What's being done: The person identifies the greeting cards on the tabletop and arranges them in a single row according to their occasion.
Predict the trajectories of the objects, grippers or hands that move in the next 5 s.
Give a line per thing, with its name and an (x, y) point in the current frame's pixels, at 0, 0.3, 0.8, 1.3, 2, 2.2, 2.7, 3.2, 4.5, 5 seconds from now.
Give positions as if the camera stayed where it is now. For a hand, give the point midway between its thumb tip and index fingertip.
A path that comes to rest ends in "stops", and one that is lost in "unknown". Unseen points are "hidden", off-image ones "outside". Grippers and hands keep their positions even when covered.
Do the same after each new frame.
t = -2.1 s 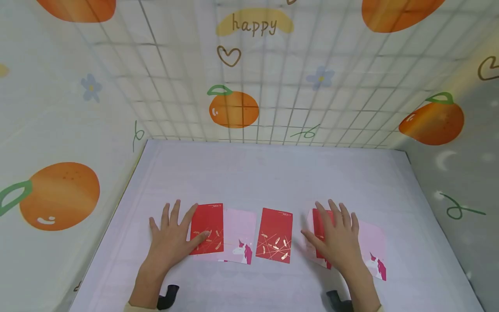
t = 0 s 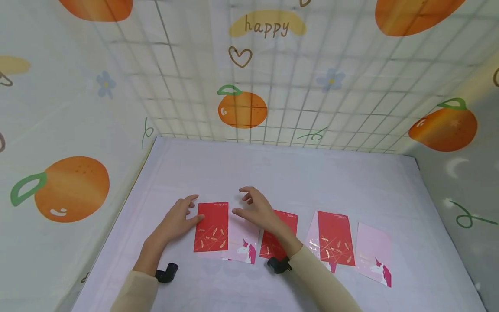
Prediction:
red greeting card with gold pattern: (211, 227) (211, 227) (211, 227) (212, 227) (212, 228) (212, 228) (212, 228) (216, 226) (228, 229) (231, 227)
left hand: (199, 208) (198, 207) (200, 210) (200, 211) (200, 211) (200, 210) (199, 209) (199, 207) (211, 208) (213, 207)
right hand: (235, 201) (228, 200) (225, 205) (224, 207) (224, 208) (225, 207) (226, 205) (226, 202) (240, 205) (244, 211)

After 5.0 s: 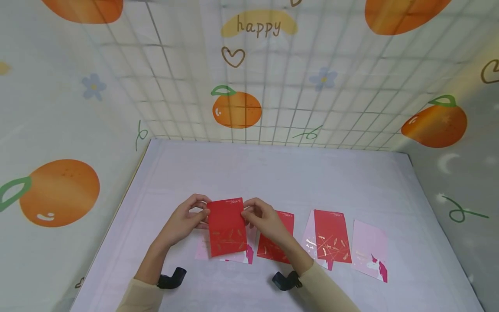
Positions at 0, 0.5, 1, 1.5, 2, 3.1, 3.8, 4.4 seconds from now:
red greeting card with gold pattern: (227, 227) (226, 221) (225, 219) (226, 220) (227, 218) (231, 192) (220, 175) (208, 163)
right hand: (240, 211) (242, 223) (242, 227) (243, 227) (244, 227) (247, 202) (233, 185) (219, 172)

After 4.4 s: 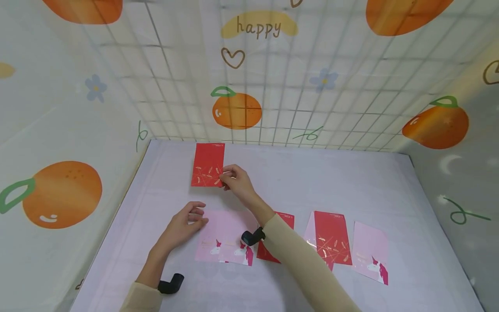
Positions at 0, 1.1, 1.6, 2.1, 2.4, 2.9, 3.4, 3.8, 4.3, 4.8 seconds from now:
red greeting card with gold pattern: (208, 165) (201, 172) stops
left hand: (205, 213) (205, 214) (205, 214) (204, 214) (204, 214) (208, 212) (216, 213) (222, 216) (231, 218) (243, 217)
right hand: (219, 173) (211, 178) (211, 177) (212, 178) (213, 179) (221, 178) (236, 194) (246, 208) (257, 218) (273, 220)

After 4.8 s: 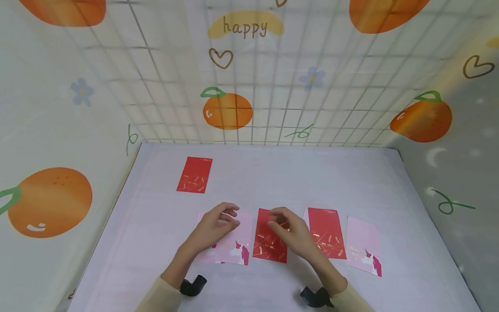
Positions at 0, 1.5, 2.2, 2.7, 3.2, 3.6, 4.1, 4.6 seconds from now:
red greeting card with gold pattern: (271, 236) (271, 236) (272, 235) (271, 235) (272, 235) (273, 234) (273, 232) (268, 223)
left hand: (237, 217) (259, 213) (259, 214) (259, 216) (260, 218) (261, 218) (260, 216) (256, 210)
right hand: (267, 219) (283, 216) (283, 218) (284, 217) (285, 217) (286, 216) (287, 214) (282, 216)

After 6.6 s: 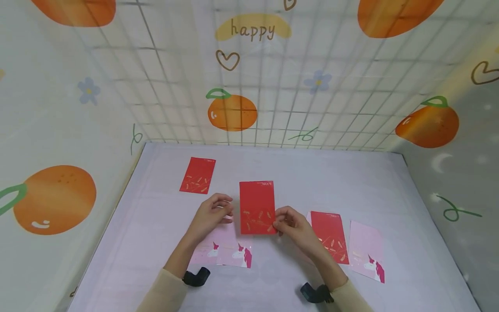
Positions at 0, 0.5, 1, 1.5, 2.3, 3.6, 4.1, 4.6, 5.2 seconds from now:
red greeting card with gold pattern: (257, 208) (247, 193) (237, 183) (228, 176) stops
left hand: (230, 203) (213, 206) (201, 207) (199, 206) (200, 206) (205, 206) (211, 207) (221, 206) (244, 204)
right hand: (271, 219) (260, 205) (249, 193) (238, 183) (233, 182) (245, 180) (254, 184) (266, 192) (286, 198)

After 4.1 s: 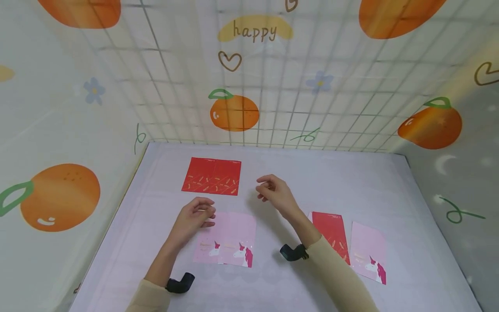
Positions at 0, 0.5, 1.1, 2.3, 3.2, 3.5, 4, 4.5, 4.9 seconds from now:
left hand: (212, 206) (223, 206) (246, 204) (300, 218) (311, 216) stops
right hand: (256, 184) (268, 192) (288, 198) (330, 207) (336, 217) stops

